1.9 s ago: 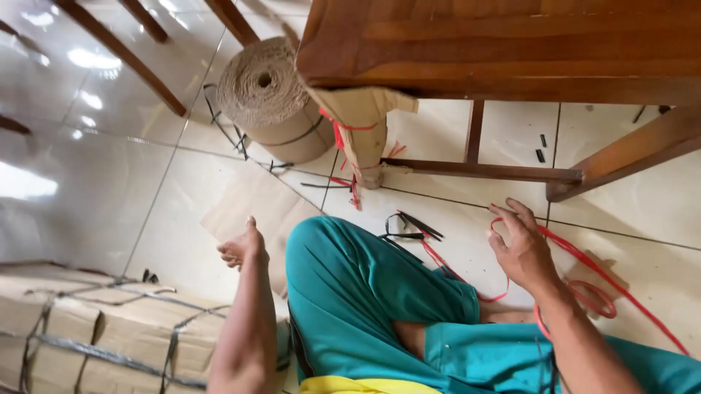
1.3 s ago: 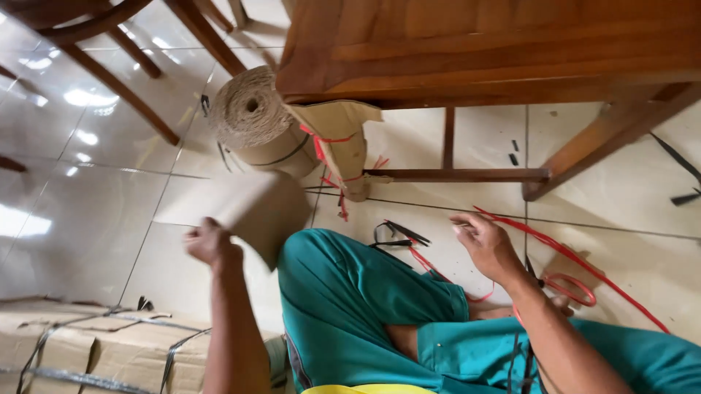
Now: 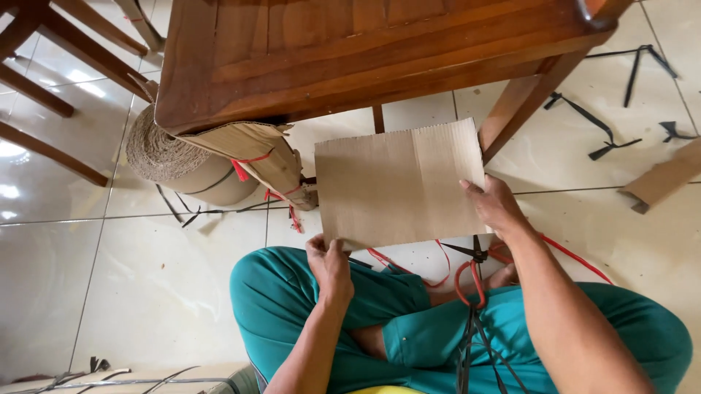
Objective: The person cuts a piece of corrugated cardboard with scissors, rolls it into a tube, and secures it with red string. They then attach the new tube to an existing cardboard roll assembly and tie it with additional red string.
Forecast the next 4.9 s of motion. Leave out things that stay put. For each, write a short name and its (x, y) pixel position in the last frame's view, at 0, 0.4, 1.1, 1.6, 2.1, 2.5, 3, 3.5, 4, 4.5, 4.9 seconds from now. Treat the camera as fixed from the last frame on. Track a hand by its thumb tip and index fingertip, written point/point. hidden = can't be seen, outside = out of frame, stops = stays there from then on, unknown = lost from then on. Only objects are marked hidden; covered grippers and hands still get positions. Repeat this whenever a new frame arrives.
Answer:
brown corrugated cardboard sheet: (400, 186) (393, 183) (395, 184) (392, 201) (350, 210) (371, 213) (369, 228) (369, 228) (376, 217) (439, 237) (504, 160)
red-handled scissors: (478, 263) (478, 263) (478, 263) (478, 263) (473, 270) (482, 259) (504, 290) (463, 303) (485, 285) (411, 275) (411, 275)
left hand: (340, 239)/(326, 236) (393, 190)/(369, 142) (388, 193)/(368, 142) (367, 201)/(365, 184) (316, 212)/(320, 216) (331, 222)/(317, 214) (500, 297)/(505, 273) (470, 289)/(480, 291) (347, 229)/(312, 214) (383, 273)/(376, 243) (442, 179)/(425, 174)
right hand: (462, 176)/(464, 184) (455, 174)/(459, 182) (457, 180)/(468, 192) (488, 183)/(507, 158) (440, 271)/(452, 252) (474, 275)/(474, 246) (517, 291)/(505, 257) (468, 348)/(461, 288) (496, 322)/(490, 304) (538, 230)/(502, 213) (560, 153)/(574, 170)

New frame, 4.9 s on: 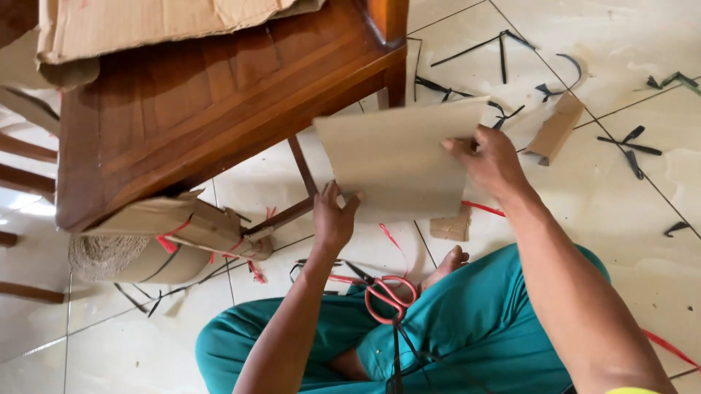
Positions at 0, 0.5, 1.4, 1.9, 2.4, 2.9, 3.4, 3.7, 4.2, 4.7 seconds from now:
brown corrugated cardboard sheet: (400, 162) (385, 135) (303, 208) (310, 211) (306, 210) (320, 213) (328, 221) (320, 225) (323, 229) (328, 233)
red-handled scissors: (380, 292) (380, 292) (376, 292) (371, 293) (394, 275) (412, 285) (408, 288) (406, 286) (413, 294) (407, 293)
left hand: (362, 193)/(348, 194) (359, 180)/(348, 189) (280, 228)/(283, 240) (286, 236)/(290, 242) (295, 237)/(290, 239) (302, 245)/(298, 246) (310, 254)/(303, 251) (305, 255)/(295, 248) (312, 259)/(297, 251) (322, 260)/(304, 254)
right hand: (441, 143)/(461, 153) (424, 112)/(433, 101) (386, 321)/(392, 303) (364, 300)/(364, 273) (370, 289)/(379, 266) (391, 306)/(385, 291) (378, 300)/(382, 291) (375, 293)/(377, 294) (387, 307)/(393, 314) (374, 301)/(387, 321)

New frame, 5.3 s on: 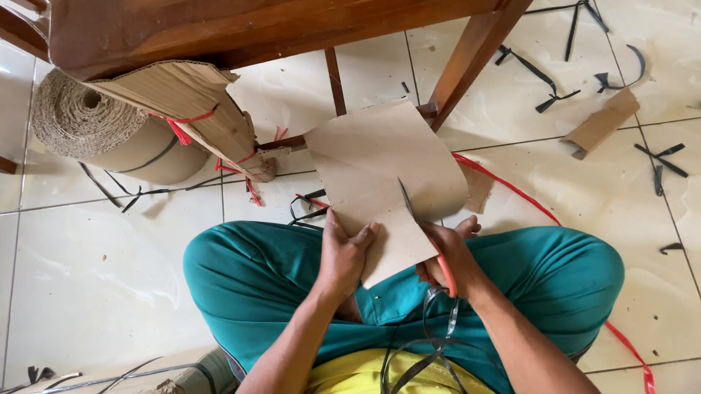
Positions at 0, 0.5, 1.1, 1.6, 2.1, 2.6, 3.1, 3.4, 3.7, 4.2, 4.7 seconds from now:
brown corrugated cardboard sheet: (381, 188) (387, 198) (388, 211) (394, 227) (397, 238) (398, 250) (401, 262) (408, 270) (408, 279) (378, 206) (319, 193)
red-handled scissors: (427, 235) (429, 234) (424, 233) (427, 236) (413, 215) (406, 202) (402, 199) (409, 195) (401, 184) (589, 180) (610, 355)
left hand: (378, 219)/(356, 206) (388, 235)/(366, 222) (391, 255)/(369, 233) (385, 258)/(374, 233) (367, 201)/(361, 201) (370, 209)/(365, 210) (354, 194)/(347, 197) (370, 184)/(366, 189) (371, 196)/(368, 204) (291, 192)/(282, 181) (276, 196)/(267, 181)
right hand: (412, 243)/(408, 250) (412, 229)/(405, 241) (411, 233)/(402, 238) (417, 227)/(435, 239) (407, 217)/(407, 210) (401, 201)/(395, 201) (400, 214)/(398, 210) (399, 205)/(397, 193) (404, 186)/(396, 190) (549, 161)/(542, 179) (603, 326)/(605, 308)

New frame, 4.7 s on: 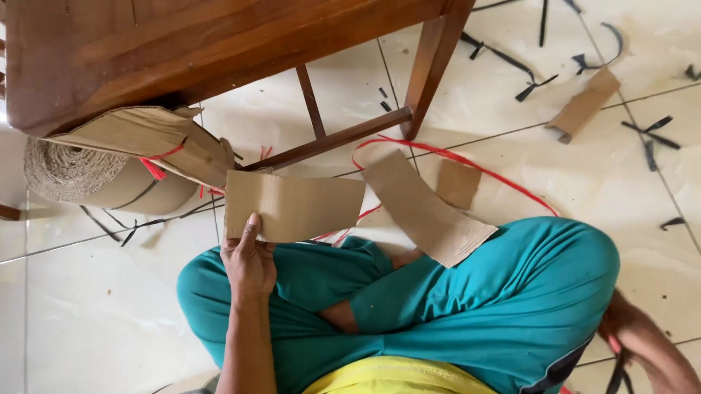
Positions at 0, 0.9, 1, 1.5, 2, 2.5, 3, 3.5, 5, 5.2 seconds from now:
brown corrugated cardboard sheet: (296, 208) (330, 157) (332, 152) (335, 139) (329, 138) (326, 141) (320, 142) (323, 146) (332, 135) (330, 138)
left hand: (252, 216)/(245, 202) (267, 199)/(259, 208) (271, 213)/(251, 226) (342, 158)/(320, 116) (334, 159)/(304, 114) (329, 171)/(285, 123) (269, 167)/(266, 143) (260, 191)/(251, 196) (320, 162)/(304, 117) (309, 161)/(299, 133)
right hand: (603, 310)/(604, 292) (375, 130)/(389, 131) (382, 125)/(397, 130) (384, 117)/(405, 99) (350, 146)/(347, 98) (354, 152)/(349, 101) (350, 151)/(345, 109) stops

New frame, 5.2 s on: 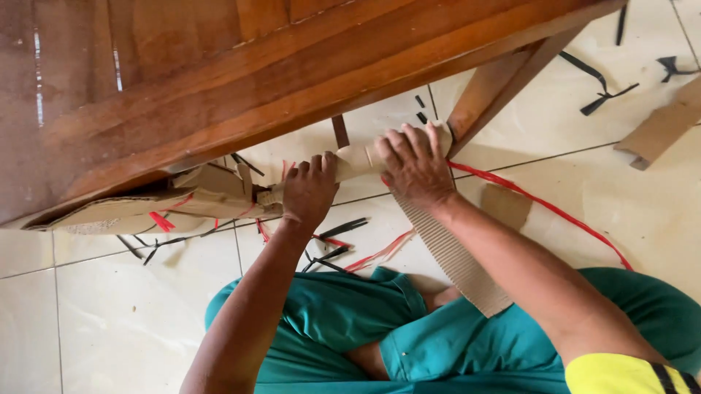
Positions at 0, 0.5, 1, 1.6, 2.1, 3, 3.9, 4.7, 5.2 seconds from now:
brown corrugated cardboard sheet: (361, 162) (365, 160) (362, 160) (354, 188) (355, 191) (342, 192) (355, 190) stops
long red plastic string: (533, 198) (533, 198) (533, 198) (533, 198) (533, 198) (533, 198) (541, 149) (531, 168) (496, 204)
left hand: (336, 184)/(327, 156) (329, 181)/(334, 167) (332, 186)/(332, 179) (311, 213)/(318, 193) (328, 214)/(319, 169) (399, 183)/(394, 171) (398, 183)/(398, 171) (421, 164)/(400, 183) (411, 161)/(408, 164)
right hand: (384, 171)/(379, 136) (402, 162)/(405, 157) (404, 161)/(393, 140) (401, 167)/(401, 165) (405, 172)/(400, 171) (422, 189)/(404, 171) (518, 178)/(508, 170) (433, 194)/(433, 200) (412, 186)/(407, 184)

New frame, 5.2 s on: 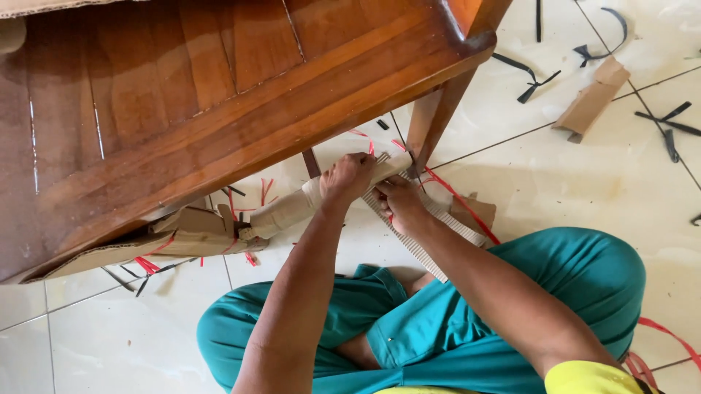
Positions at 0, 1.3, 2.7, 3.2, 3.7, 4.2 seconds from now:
long red plastic string: (444, 184) (451, 198) (443, 205) (453, 216) stops
left hand: (370, 159)/(370, 164) (383, 181)/(392, 181) (375, 193)/(382, 202) (365, 199)/(365, 195) (362, 195)/(363, 190) (370, 198)/(356, 183)
right hand: (377, 183)/(373, 182) (381, 234)/(378, 241) (381, 213)/(360, 191) (382, 205)/(373, 196) (390, 201)/(369, 195) (370, 188)/(365, 190)

